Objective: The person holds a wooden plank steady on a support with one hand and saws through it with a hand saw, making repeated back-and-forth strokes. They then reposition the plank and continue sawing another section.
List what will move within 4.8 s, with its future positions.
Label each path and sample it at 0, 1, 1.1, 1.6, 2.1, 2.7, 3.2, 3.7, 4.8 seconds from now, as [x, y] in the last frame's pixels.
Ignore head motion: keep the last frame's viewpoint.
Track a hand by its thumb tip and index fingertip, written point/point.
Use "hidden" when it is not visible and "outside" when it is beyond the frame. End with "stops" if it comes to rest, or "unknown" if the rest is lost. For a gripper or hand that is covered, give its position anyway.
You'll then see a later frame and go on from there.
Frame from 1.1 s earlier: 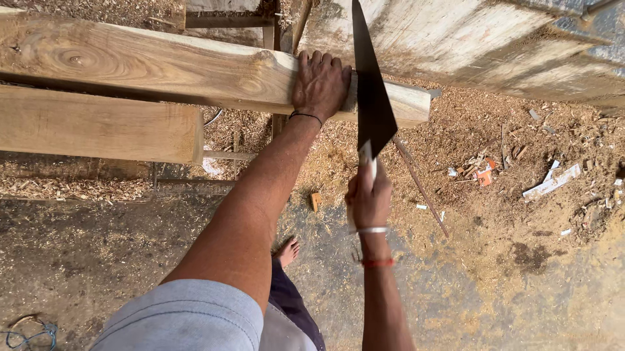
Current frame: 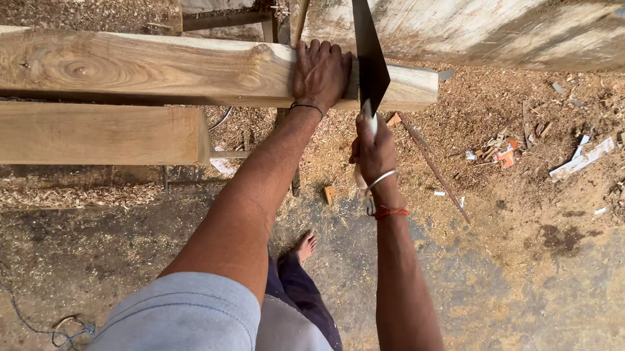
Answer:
hand saw with dark blade and white handle: [371, 60] [371, 131] [373, 79] [372, 112] [369, 169] [369, 160] [366, 195] [364, 181] [362, 144]
left hand: [337, 64]/[333, 49] [344, 57]/[337, 46] [338, 59]/[336, 45] [345, 58]/[338, 56] [351, 55]/[339, 52] [352, 57]/[339, 55] [351, 55]/[338, 54] [350, 57]/[338, 51] [343, 58]/[333, 55]
right hand: [362, 135]/[358, 139] [367, 210]/[360, 209] [365, 151]/[360, 154] [365, 191]/[360, 187] [359, 239]/[354, 236] [360, 229]/[357, 222] [354, 257]/[353, 244] [353, 245]/[351, 234] [354, 211]/[351, 205]

